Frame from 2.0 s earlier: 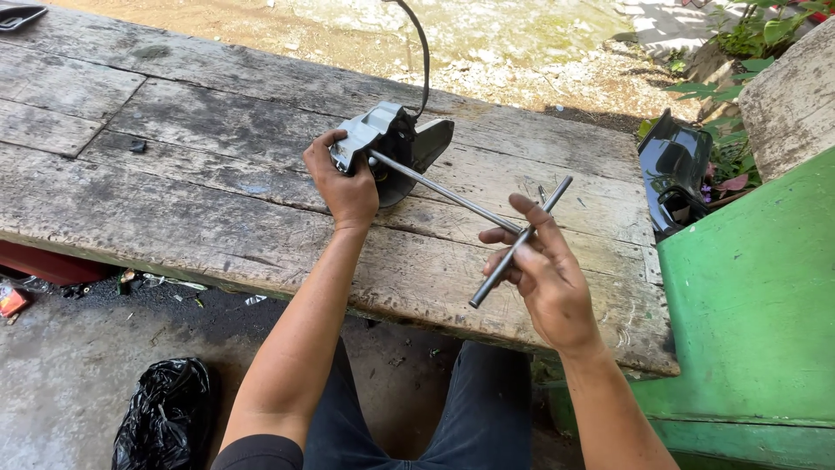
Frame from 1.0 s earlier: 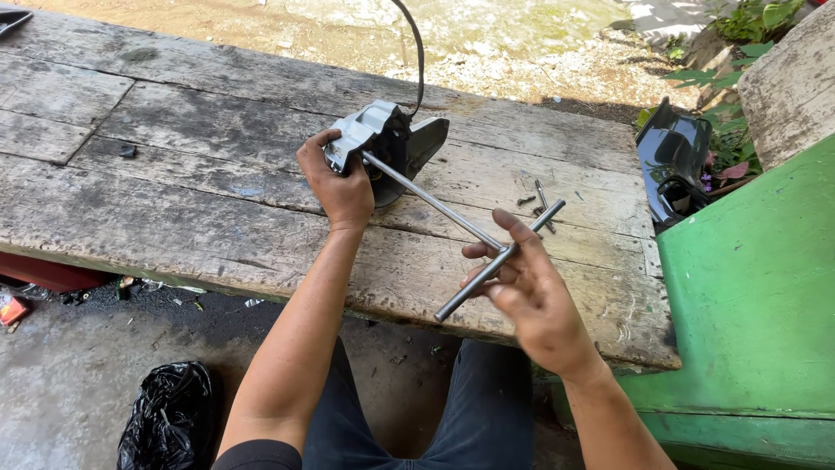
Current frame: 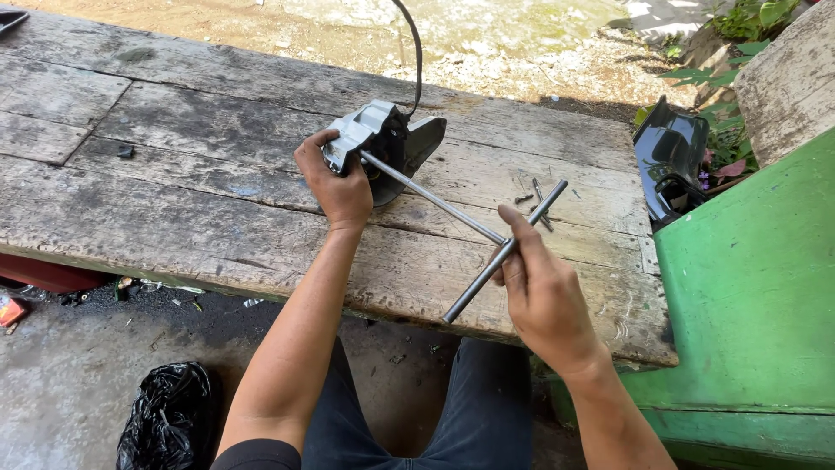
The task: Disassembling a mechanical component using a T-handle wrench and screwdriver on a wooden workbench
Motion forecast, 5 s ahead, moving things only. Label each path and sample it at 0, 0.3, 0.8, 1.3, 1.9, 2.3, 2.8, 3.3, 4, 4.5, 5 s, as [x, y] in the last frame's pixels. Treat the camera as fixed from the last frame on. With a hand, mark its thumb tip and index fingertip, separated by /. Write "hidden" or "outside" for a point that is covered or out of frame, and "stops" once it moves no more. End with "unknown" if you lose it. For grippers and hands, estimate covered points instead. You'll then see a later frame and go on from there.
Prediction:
silver engine stator cover with black cable: [377, 149] [376, 149] [374, 148] [426, 194] [440, 227] [439, 228] [439, 227] [440, 228] [396, 187] [383, 160] [389, 164]
steel T-handle wrench: [462, 215] [460, 224] [446, 211] [458, 138] [457, 97] [451, 96] [463, 98] [459, 101] [410, 143] [430, 196] [450, 234]
left hand: [352, 151]/[334, 135] [351, 151]/[333, 136] [349, 147]/[331, 132] [401, 154]/[402, 141] [417, 188]/[415, 185] [420, 189]/[422, 186] [422, 190]/[422, 187] [416, 189]/[417, 184] [369, 150]/[376, 135] [343, 151]/[342, 129] [362, 162]/[357, 129]
right hand: [509, 259]/[502, 210] [489, 253]/[479, 261] [493, 262]/[500, 193] [480, 131]/[500, 94] [449, 87]/[442, 63] [429, 82]/[484, 15] [454, 41]/[466, 29] [495, 4]/[475, 47] [425, 154]/[411, 163] [474, 249]/[437, 241] [449, 265]/[451, 228]

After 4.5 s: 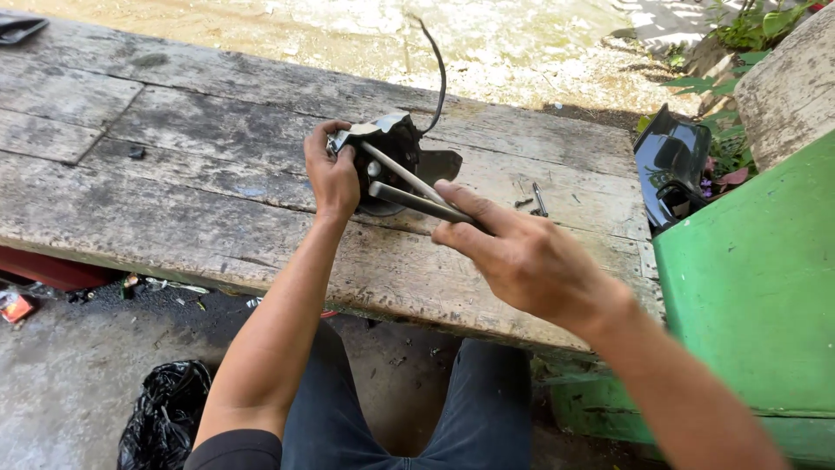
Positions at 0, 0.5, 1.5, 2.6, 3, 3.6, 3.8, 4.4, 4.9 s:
silver engine stator cover with black cable: [386, 162] [392, 165] [399, 170] [399, 168] [400, 166] [400, 167] [401, 168] [385, 163] [425, 195]
steel T-handle wrench: [431, 193] [450, 231] [447, 254] [522, 255] [520, 250] [516, 261] [516, 260] [548, 225] [529, 177]
left hand: [348, 153]/[348, 132] [366, 164]/[362, 132] [381, 170]/[374, 148] [382, 172]/[371, 138] [380, 172]/[374, 141] [372, 182]/[376, 148] [372, 181]/[376, 147] [347, 163]/[339, 140] [387, 177]/[383, 163]
right hand: [473, 245]/[436, 236] [449, 261]/[451, 226] [453, 285]/[449, 314] [543, 284]/[538, 269] [540, 278]/[534, 266] [556, 284]/[536, 285] [560, 279]/[538, 288] [578, 245]/[593, 235] [520, 126]/[566, 151]

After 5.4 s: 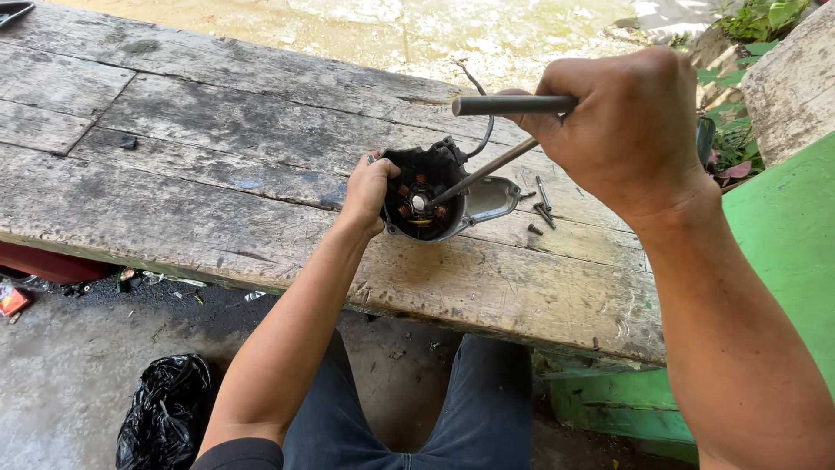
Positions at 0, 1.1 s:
steel T-handle wrench: [513, 153] [482, 144]
left hand: [395, 172]/[392, 160] [396, 188]/[384, 176]
right hand: [495, 107]/[563, 122] [463, 116]/[501, 86]

